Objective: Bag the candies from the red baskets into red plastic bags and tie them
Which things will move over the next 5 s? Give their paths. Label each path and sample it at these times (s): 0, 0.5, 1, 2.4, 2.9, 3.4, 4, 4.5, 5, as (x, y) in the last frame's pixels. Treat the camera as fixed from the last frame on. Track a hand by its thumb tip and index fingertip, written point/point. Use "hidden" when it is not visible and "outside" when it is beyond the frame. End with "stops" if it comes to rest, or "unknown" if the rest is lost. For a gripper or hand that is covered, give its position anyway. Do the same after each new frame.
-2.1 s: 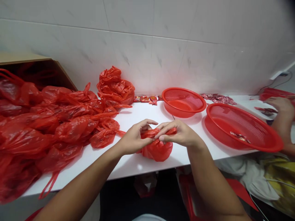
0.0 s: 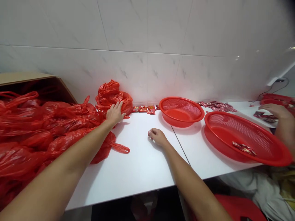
bundle of red plastic bags: (114, 98) (125, 102) (125, 108) (132, 119) (142, 135) (138, 116) stops
red plastic bag: hidden hidden hidden (149, 125) (125, 111) (153, 179) (152, 147) (157, 150) (158, 157)
left hand: (126, 114)/(121, 103) (137, 115)/(136, 112) (119, 95)/(116, 91) (155, 129)/(164, 132) (65, 84)/(66, 84) (133, 154)/(137, 165) (125, 133)/(130, 138) (130, 150)/(129, 150) (143, 161)/(153, 153)
right hand: (148, 133)/(150, 136) (150, 129)/(150, 129) (149, 132)/(150, 126) (153, 127)/(153, 129) (152, 129)/(153, 125) (153, 141)/(152, 137) (173, 120)/(167, 125) (180, 165)/(181, 153) (165, 174)/(162, 143)

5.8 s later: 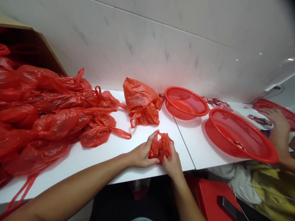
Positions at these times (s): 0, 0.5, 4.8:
red plastic bag: (160, 147) (160, 160) hidden
left hand: (158, 160)/(157, 129) (158, 162)/(166, 152) (140, 111)/(139, 114)
right hand: (162, 153)/(164, 138) (164, 168)/(161, 155) unknown

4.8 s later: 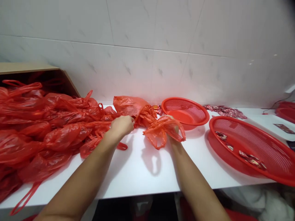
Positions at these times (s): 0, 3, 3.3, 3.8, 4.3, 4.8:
bundle of red plastic bags: (135, 110) (120, 117) stops
red plastic bag: hidden (150, 161) (151, 161) (150, 160) (146, 166) (141, 160)
large red basket: (253, 149) (254, 150) (264, 154) (221, 127) (169, 116) (172, 111)
wrapped candies: (247, 156) (243, 154) (244, 161) (196, 142) (151, 136) (155, 132)
left hand: (134, 123)/(134, 126) (141, 158)/(146, 158) (144, 164)/(147, 167) (142, 165)/(145, 162) (132, 152)/(133, 146) (129, 160)/(140, 141)

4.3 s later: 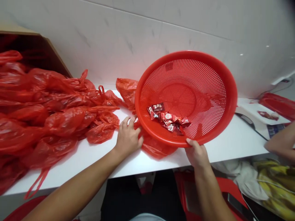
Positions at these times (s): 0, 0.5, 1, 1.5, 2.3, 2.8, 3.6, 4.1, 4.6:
red plastic bag: (156, 147) (151, 142) (155, 145) (154, 137) (154, 136) (157, 134) (160, 128) (153, 130) (130, 127)
large red basket: (186, 99) (184, 95) (186, 94) (218, 81) (232, 123) stops
wrapped candies: (169, 118) (165, 115) (157, 128) (155, 138) (155, 138) (154, 134) (155, 130) (149, 126) hidden
left hand: (141, 135)/(141, 130) (140, 142)/(148, 125) (140, 141)/(147, 126) (141, 141)/(145, 121) (141, 132)/(143, 121) (139, 131)/(139, 118) (141, 104)/(141, 91) (139, 104)/(139, 99) (139, 93)/(138, 93)
right hand: (187, 138)/(186, 132) (179, 138)/(180, 135) (179, 137)/(180, 133) (199, 130)/(200, 123) (226, 137)/(229, 134) (181, 123)/(176, 115) (197, 102)/(196, 108) (181, 127)/(190, 135) unknown

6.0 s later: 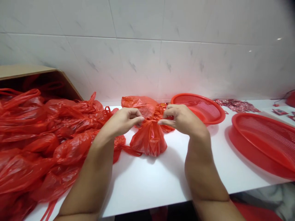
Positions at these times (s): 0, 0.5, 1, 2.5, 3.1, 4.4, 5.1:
bundle of red plastic bags: (144, 106) (144, 106) (144, 106) (144, 106) (149, 112) stops
red plastic bag: (149, 138) (149, 130) (148, 147) hidden hidden hidden hidden
red plastic bag: hidden hidden hidden (163, 123) (190, 92) (166, 138) (164, 144)
left hand: (145, 119)/(141, 123) (133, 113)/(130, 117) (128, 135)/(128, 134) (128, 130)/(123, 112) (152, 129)/(146, 119) (147, 136)/(146, 132) (150, 138)/(153, 136)
right hand: (157, 121)/(168, 125) (168, 123)/(180, 129) (171, 128)/(177, 130) (165, 120)/(163, 111) (204, 90)/(199, 96) (171, 117)/(174, 119) (168, 124)/(169, 126)

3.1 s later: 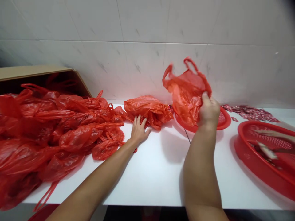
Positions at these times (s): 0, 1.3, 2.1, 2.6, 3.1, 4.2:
red plastic bag: (188, 94) (161, 139) (158, 144) (156, 141) hidden (166, 147)
left hand: (151, 128)/(146, 118) (143, 135)/(143, 131) (145, 137)/(149, 135) (151, 146)/(145, 134) unknown
right hand: (202, 93)/(198, 99) (167, 117)/(169, 120) (162, 125)/(163, 126) (169, 124)/(168, 117) (154, 149)/(145, 149) (182, 162)/(185, 159)

